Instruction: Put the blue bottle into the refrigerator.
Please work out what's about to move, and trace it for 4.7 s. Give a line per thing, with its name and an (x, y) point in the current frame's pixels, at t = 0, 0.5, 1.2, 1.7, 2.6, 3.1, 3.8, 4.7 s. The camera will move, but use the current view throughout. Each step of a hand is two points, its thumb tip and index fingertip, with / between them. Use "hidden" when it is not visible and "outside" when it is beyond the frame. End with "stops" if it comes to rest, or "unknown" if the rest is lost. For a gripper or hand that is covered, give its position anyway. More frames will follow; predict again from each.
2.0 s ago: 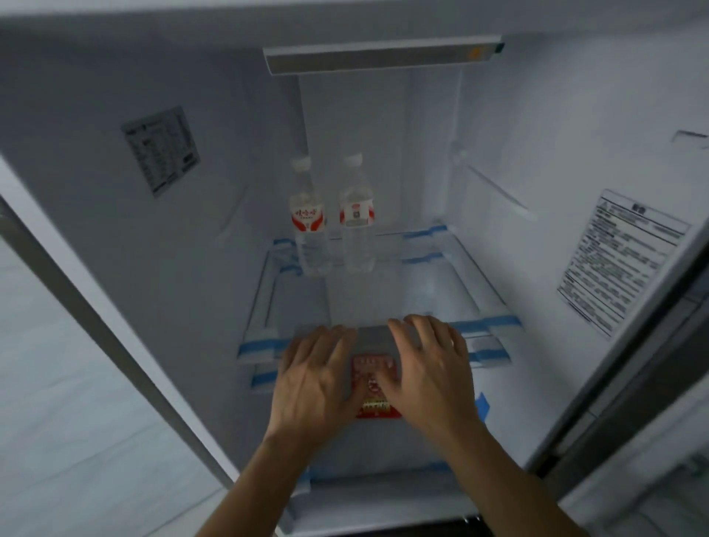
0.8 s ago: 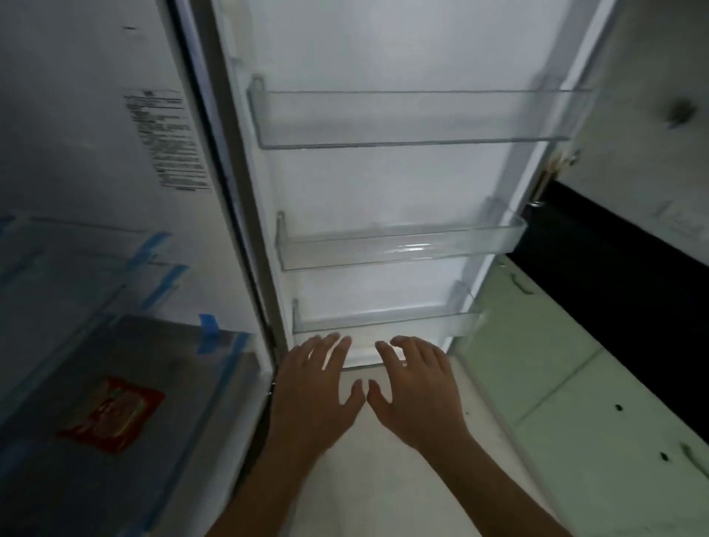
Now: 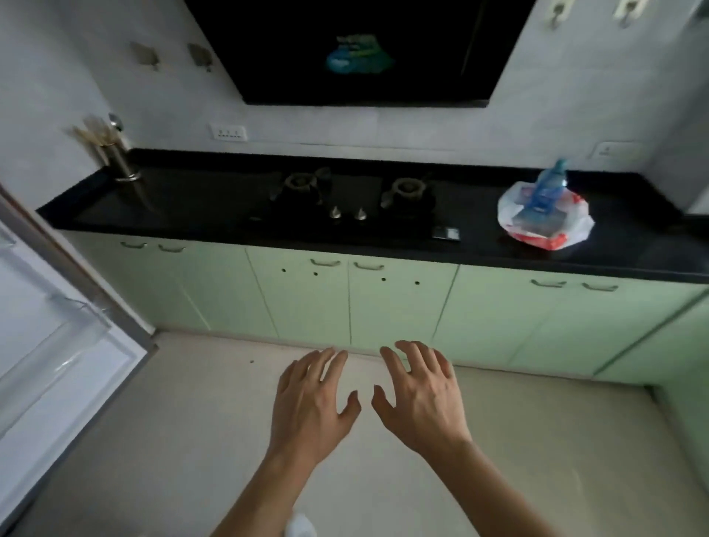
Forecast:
blue drink bottle: (546, 190) (546, 190) (546, 190) (546, 190) (546, 190) (550, 189) (540, 196) (600, 166)
left hand: (353, 395)/(340, 362) (482, 365)/(474, 335) (510, 254)/(510, 238) (574, 221)/(570, 208) (581, 193)/(565, 178) (574, 192)/(543, 176) (561, 198)/(536, 186) (630, 147)/(614, 140)
right hand: (379, 390)/(390, 359) (512, 385)/(533, 363) (532, 267)/(553, 261) (594, 231)/(609, 227) (596, 196)/(603, 189) (563, 217)/(569, 210) (558, 237)/(564, 232) (616, 182)/(600, 177)

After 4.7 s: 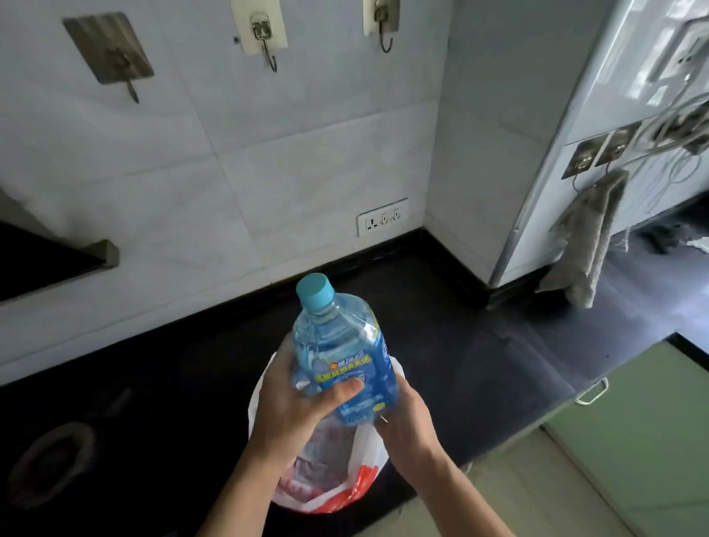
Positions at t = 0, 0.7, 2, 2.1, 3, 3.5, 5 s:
blue drink bottle: (343, 354) (368, 372) outside hidden hidden hidden hidden
left hand: (358, 383)/(332, 333) (383, 412)/(345, 354) unknown
right hand: (383, 371)/(356, 369) (398, 386)/(360, 367) outside unknown

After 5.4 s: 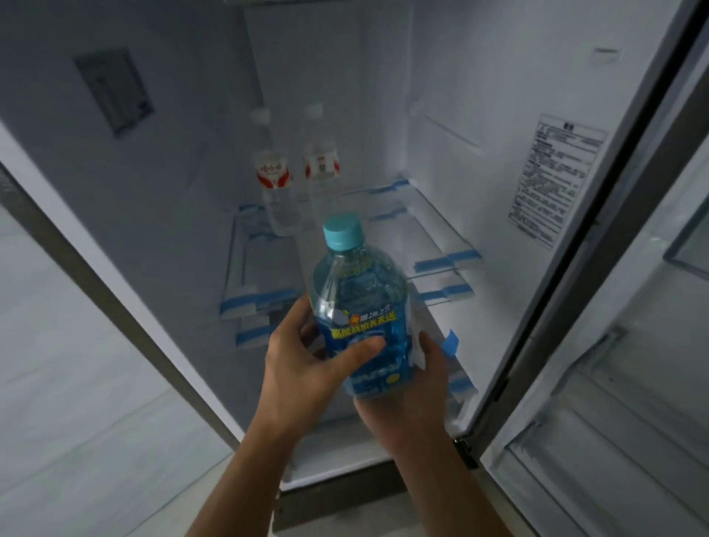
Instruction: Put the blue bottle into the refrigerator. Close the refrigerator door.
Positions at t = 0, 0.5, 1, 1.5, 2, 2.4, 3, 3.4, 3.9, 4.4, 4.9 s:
blue drink bottle: (362, 310) (381, 199) (396, 175) (398, 175) (389, 171) stops
left hand: (381, 345)/(350, 301) (399, 209)/(361, 175) (409, 182)/(380, 152) (411, 180)/(383, 155) (403, 178)/(370, 158) (397, 207)/(363, 178) (397, 221)/(370, 185) (375, 286)/(373, 241) (442, 340)/(444, 287) outside outside
right hand: (413, 332)/(362, 316) (417, 227)/(379, 214) (423, 230)/(414, 235) (410, 264)/(420, 256) (410, 263)/(418, 251) (408, 267)/(418, 253) (409, 262)/(418, 251) (404, 275)/(416, 253) (478, 344)/(493, 299) outside outside

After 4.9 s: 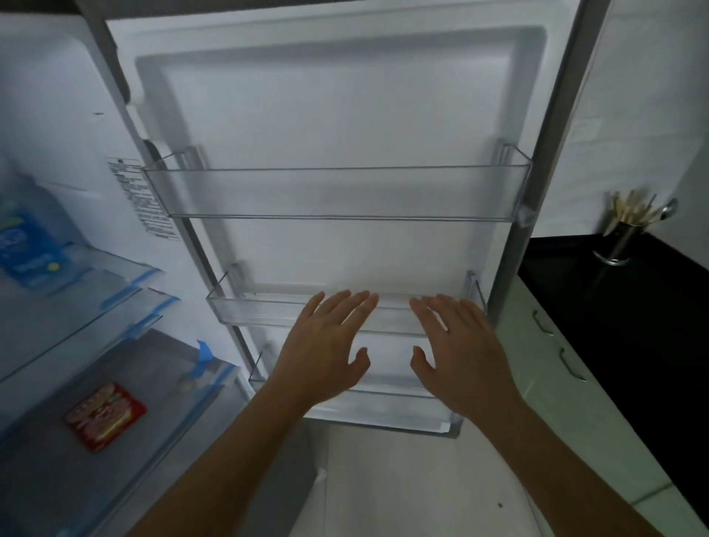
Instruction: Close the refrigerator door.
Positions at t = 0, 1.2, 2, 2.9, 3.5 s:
refrigerator door: (349, 244) (283, 364) (50, 379) outside (18, 288)
left hand: (371, 350)/(373, 298) outside outside outside outside
right hand: (418, 347)/(419, 305) outside outside outside outside

